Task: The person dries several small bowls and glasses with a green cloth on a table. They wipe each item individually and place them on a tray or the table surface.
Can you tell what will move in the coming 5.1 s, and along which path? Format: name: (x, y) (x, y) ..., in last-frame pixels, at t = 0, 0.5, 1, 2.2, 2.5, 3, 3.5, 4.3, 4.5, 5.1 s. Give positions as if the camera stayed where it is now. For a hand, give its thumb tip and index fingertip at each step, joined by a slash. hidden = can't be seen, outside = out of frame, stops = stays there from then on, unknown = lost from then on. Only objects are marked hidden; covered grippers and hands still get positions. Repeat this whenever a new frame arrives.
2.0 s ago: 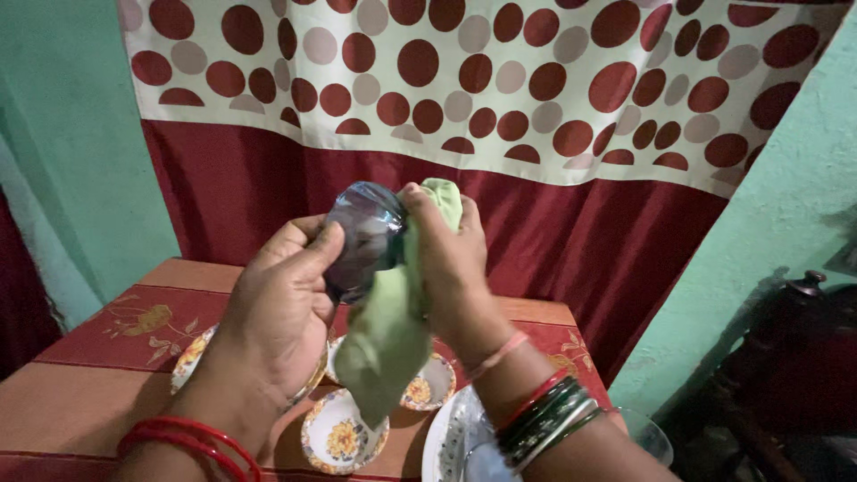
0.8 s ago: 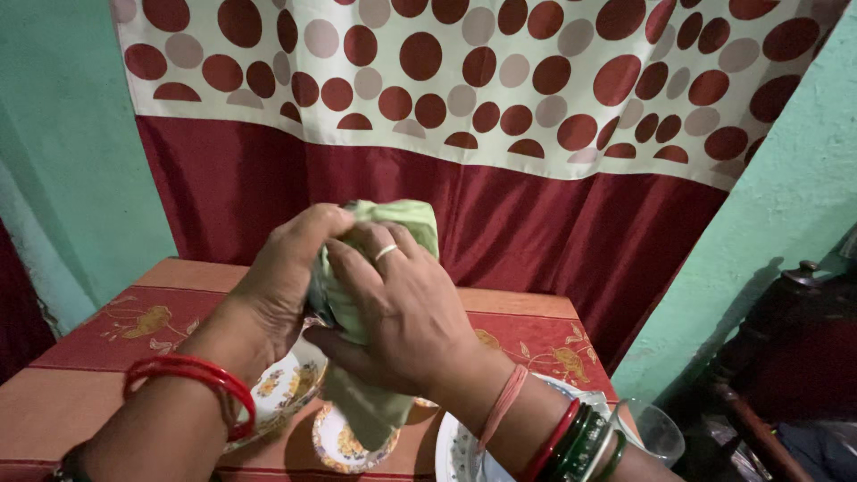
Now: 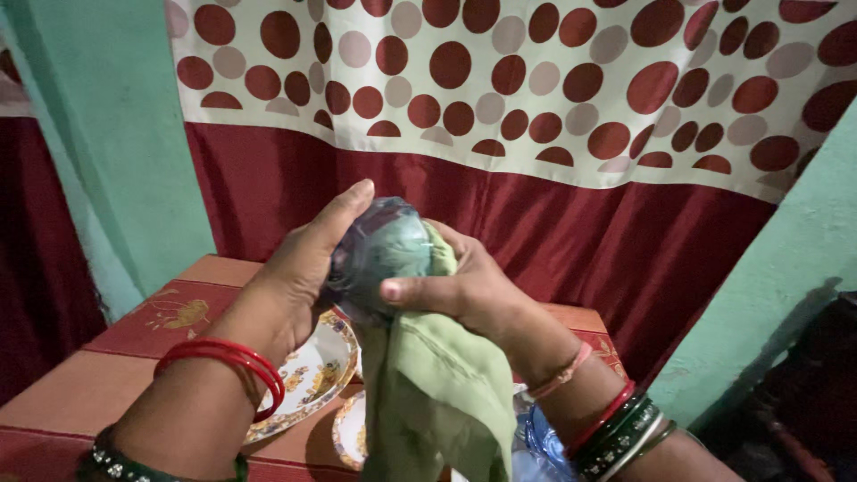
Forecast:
green cloth: (435, 368) (382, 335) (412, 310) (429, 343) (392, 343) (365, 311) (351, 355) (367, 313) (378, 300) (352, 340)
small blue glass bowl: (379, 257) (354, 281) (381, 258) (374, 249) (356, 303) (338, 286) (341, 273) hidden hidden (363, 231)
left hand: (357, 182)/(390, 220) (359, 236)/(370, 232) (385, 240)/(400, 228) (317, 219)/(342, 222) (350, 219)/(389, 244) (343, 216)/(372, 230) (330, 212)/(369, 247) (344, 238)/(360, 241) (340, 226)/(357, 230) (359, 234)/(368, 227)
right hand: (388, 290)/(381, 239) (373, 241)/(402, 199) (408, 207)/(417, 172) (444, 196)/(430, 197) (376, 248)/(388, 240) (303, 343)/(355, 234) (311, 305)/(323, 261) (348, 227)/(371, 194) (363, 213)/(376, 185) (406, 239)/(368, 252)

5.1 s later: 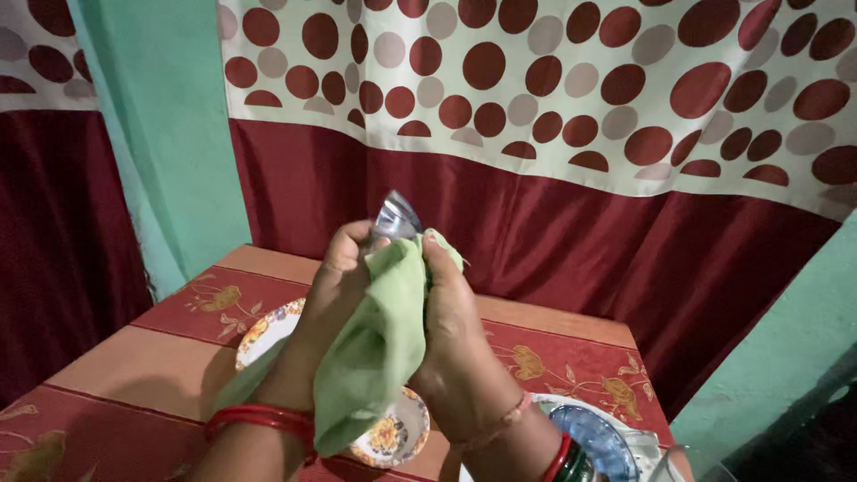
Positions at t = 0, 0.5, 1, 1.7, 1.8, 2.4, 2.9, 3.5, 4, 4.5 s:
green cloth: (378, 335) (405, 334) (382, 350) (423, 361) (432, 342) (391, 278) (408, 274) (356, 303) (374, 305) (407, 301)
small blue glass bowl: (394, 228) (374, 265) (348, 260) (351, 271) (353, 261) (364, 224) (373, 228) (329, 245) (355, 234) (382, 222)
left hand: (389, 230)/(399, 224) (348, 221)/(399, 237) (348, 201)/(378, 223) (334, 184)/(385, 219) (322, 183)/(369, 214) (369, 228)/(382, 210) (372, 218)/(384, 218) (338, 241)/(353, 234) (347, 233)/(361, 233) (369, 221)/(380, 223)
right hand: (436, 238)/(397, 249) (409, 229)/(421, 210) (334, 262)/(378, 191) (362, 280)/(360, 239) (383, 249)/(383, 222) (381, 175)/(414, 138) (397, 178)/(425, 141) (338, 215)/(364, 164) (363, 214)/(370, 164) (402, 177)/(419, 136)

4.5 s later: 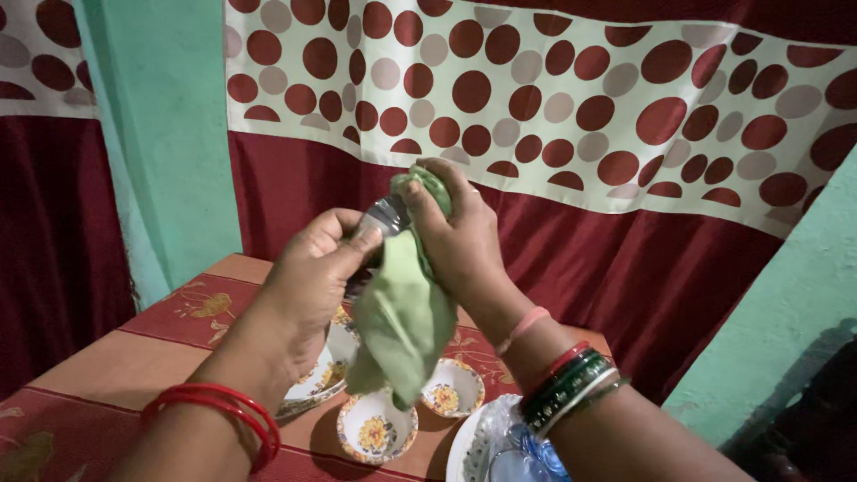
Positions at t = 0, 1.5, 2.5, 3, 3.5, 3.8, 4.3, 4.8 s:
green cloth: (402, 297) (394, 293) (382, 336) (423, 272) (386, 257) (363, 263) (372, 269) (357, 307)
small blue glass bowl: (382, 228) (351, 247) (354, 257) (349, 253) (358, 234) (351, 238) (339, 245) (355, 221)
left hand: (371, 225)/(380, 229) (350, 214)/(398, 232) (376, 188)/(401, 214) (341, 183)/(355, 215) (371, 239)/(383, 215) (350, 256)/(365, 230) (351, 252)/(359, 241) (343, 251)/(362, 245)
right hand: (400, 189)/(416, 155) (402, 203)/(448, 168) (349, 299)/(356, 225) (424, 206)/(444, 179) (390, 197)/(404, 155) (374, 218)/(385, 172) (392, 210)/(393, 188) (409, 239)/(407, 235)

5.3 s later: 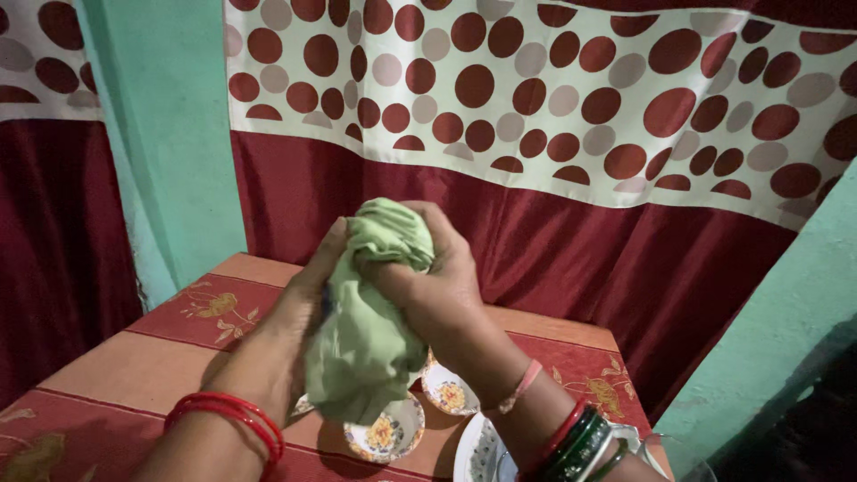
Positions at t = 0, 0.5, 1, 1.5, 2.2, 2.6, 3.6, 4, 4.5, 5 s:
green cloth: (367, 315) (329, 336) (294, 345) (327, 357) (406, 304) (366, 302) (408, 339) (425, 381) (484, 378) (506, 379)
small blue glass bowl: (327, 301) (331, 280) (336, 257) (335, 286) (322, 297) (334, 276) (390, 286) (376, 288) (413, 303) (471, 318)
left hand: (336, 221)/(394, 259) (320, 239)/(368, 257) (313, 242)/(356, 264) (326, 255)/(352, 263) (307, 237)/(317, 260) (354, 273)/(368, 249) (373, 284)/(392, 278) (382, 287)/(389, 280) (413, 337)/(418, 308) (383, 388)/(389, 358)
right hand: (368, 259)/(377, 216) (330, 313)/(351, 242) (296, 344)/(315, 280) (293, 375)/(317, 284) (393, 238)/(407, 216) (355, 243)/(373, 211) (427, 224)/(409, 237) (404, 305)/(403, 292) (433, 343)/(427, 315) (484, 338)/(483, 330)

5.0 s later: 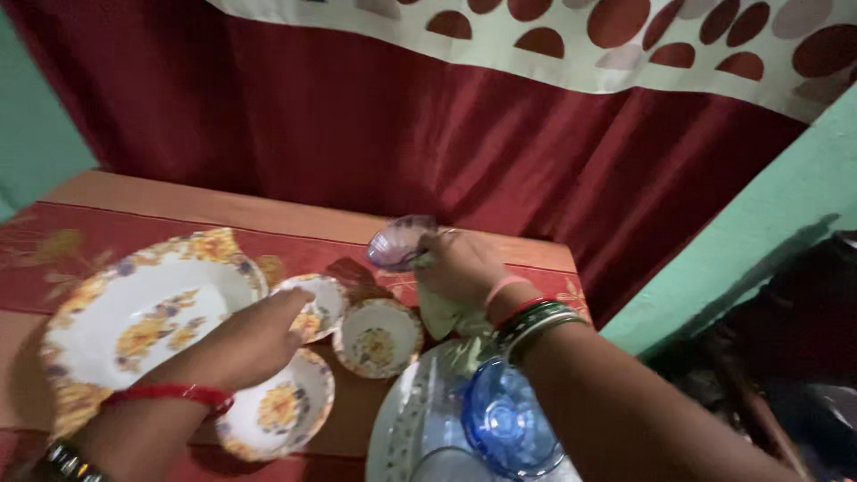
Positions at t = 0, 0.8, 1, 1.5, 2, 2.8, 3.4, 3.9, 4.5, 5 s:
green cloth: (449, 311) (457, 341) (459, 322) (485, 318) (470, 329) (494, 331) (508, 337) (501, 292) (387, 316) (390, 309)
small blue glass bowl: (403, 244) (421, 277) (411, 282) stops
small blue glass bowl: (514, 415) (514, 415) (514, 415) (514, 415) (514, 415) (514, 415) (506, 399) (516, 365) (339, 283) (351, 288)
left hand: (299, 335)/(307, 296) (283, 360)/(273, 355) (279, 345)/(278, 338) (364, 389)/(391, 342) (440, 398)/(426, 399) (474, 423)/(478, 413) (457, 434)/(468, 415) (510, 368)/(501, 365) (352, 293)/(378, 274) (364, 285)/(387, 268)
right hand: (422, 266)/(421, 255) (437, 311)/(438, 291) (447, 303)/(444, 286) (452, 280)/(444, 261) (429, 291)/(427, 277) (454, 294)/(448, 278) (473, 299)/(466, 282) (477, 250)/(475, 220) (357, 237)/(370, 189) (360, 215)/(381, 177)

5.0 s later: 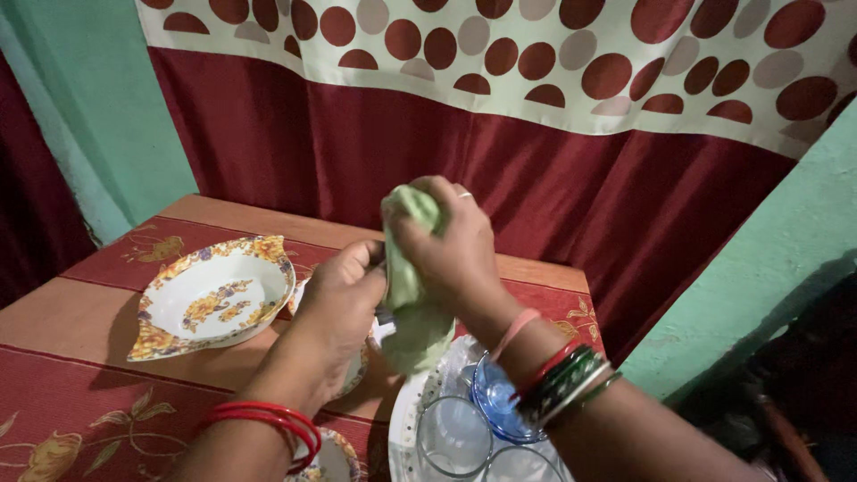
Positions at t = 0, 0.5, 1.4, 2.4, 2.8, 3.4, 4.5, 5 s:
green cloth: (412, 288) (409, 289) (365, 321) (351, 317) (385, 319) (349, 247) (429, 290) (461, 302)
small blue glass bowl: (383, 268) (381, 245) (320, 272) (344, 230) (338, 275) (341, 290) (365, 284) (408, 289)
left hand: (393, 268)/(412, 257) (385, 268)/(402, 259) (309, 218)/(356, 240) (322, 211)/(362, 241) (304, 196)/(358, 222) (346, 238)/(353, 218) (373, 254)/(391, 251) (431, 271)/(443, 271)
right hand: (393, 211)/(411, 184) (412, 195)/(414, 191) (340, 312)/(335, 256) (313, 330)/(319, 257) (342, 306)/(338, 242) (354, 259)/(360, 189) (403, 263)/(392, 212) (447, 287)/(456, 239)

